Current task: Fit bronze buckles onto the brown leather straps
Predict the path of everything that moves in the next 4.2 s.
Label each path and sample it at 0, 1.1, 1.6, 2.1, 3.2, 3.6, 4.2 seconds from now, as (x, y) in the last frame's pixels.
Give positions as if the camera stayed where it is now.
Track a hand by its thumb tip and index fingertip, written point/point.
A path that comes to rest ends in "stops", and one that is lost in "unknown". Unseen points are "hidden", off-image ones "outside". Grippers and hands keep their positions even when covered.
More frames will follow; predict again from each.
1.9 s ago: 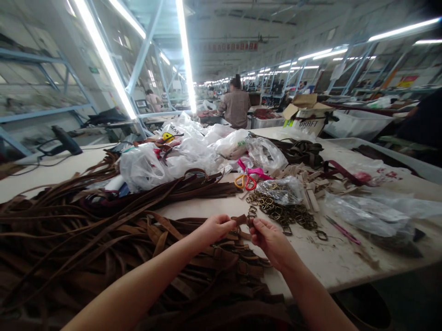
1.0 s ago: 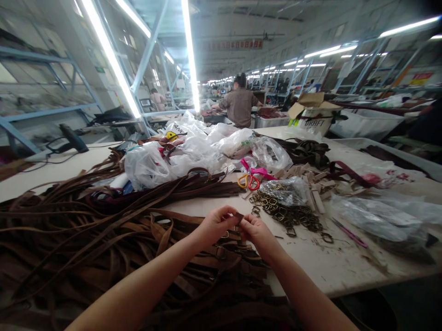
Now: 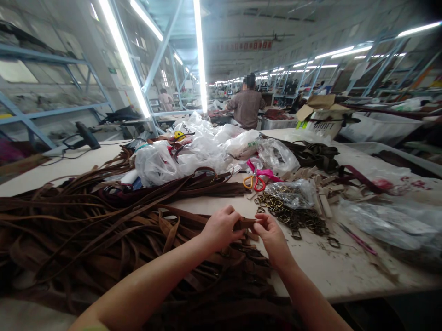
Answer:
brown leather strap: (245, 223) (217, 240) (225, 235) (225, 235) (225, 235) (225, 235) hidden
bronze buckle: (243, 227) hidden hidden (247, 236) (247, 236) (247, 236) hidden
brown leather strap: hidden hidden (207, 189) (238, 207) (250, 218) (248, 209) (242, 207)
bronze buckle: hidden hidden hidden hidden (295, 230) (255, 215) (245, 215)
left hand: (245, 232)/(243, 224) (190, 210)/(187, 208) (193, 191)/(196, 189) (221, 207)/(230, 202) (241, 220)/(240, 224) (251, 217)/(246, 221) (248, 214)/(246, 220)
right hand: (252, 223)/(255, 218) (228, 243)/(225, 236) (228, 240)/(226, 231) (251, 219)/(248, 216) (292, 229)/(295, 233) (257, 216)/(255, 216) (249, 214)/(247, 216)

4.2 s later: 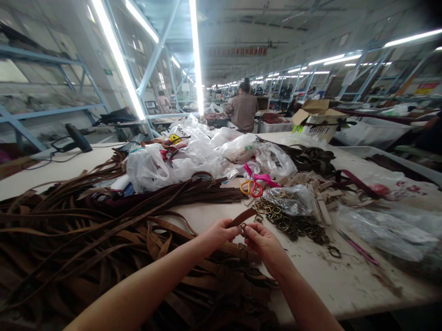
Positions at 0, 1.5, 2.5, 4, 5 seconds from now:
brown leather strap: (239, 219) (241, 219) (239, 230) (196, 253) (197, 248)
left hand: (246, 227)/(244, 233) (244, 217)/(239, 219) (246, 242)/(244, 228) (171, 245)/(160, 246) (166, 166)/(164, 169)
right hand: (247, 227)/(244, 229) (243, 224)/(242, 227) (244, 228)/(245, 222) (211, 262)/(210, 252) (214, 252)/(212, 241)

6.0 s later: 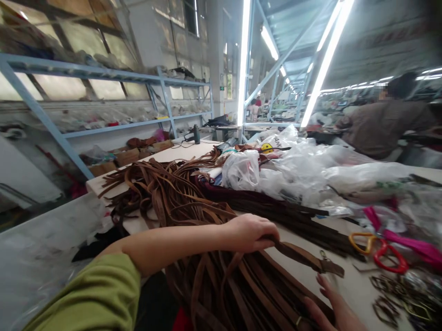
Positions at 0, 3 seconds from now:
pile of brown leather straps: (214, 257) (232, 292)
left hand: (275, 247)/(279, 244) outside
right hand: (312, 298)/(318, 278) (275, 285)/(280, 290)

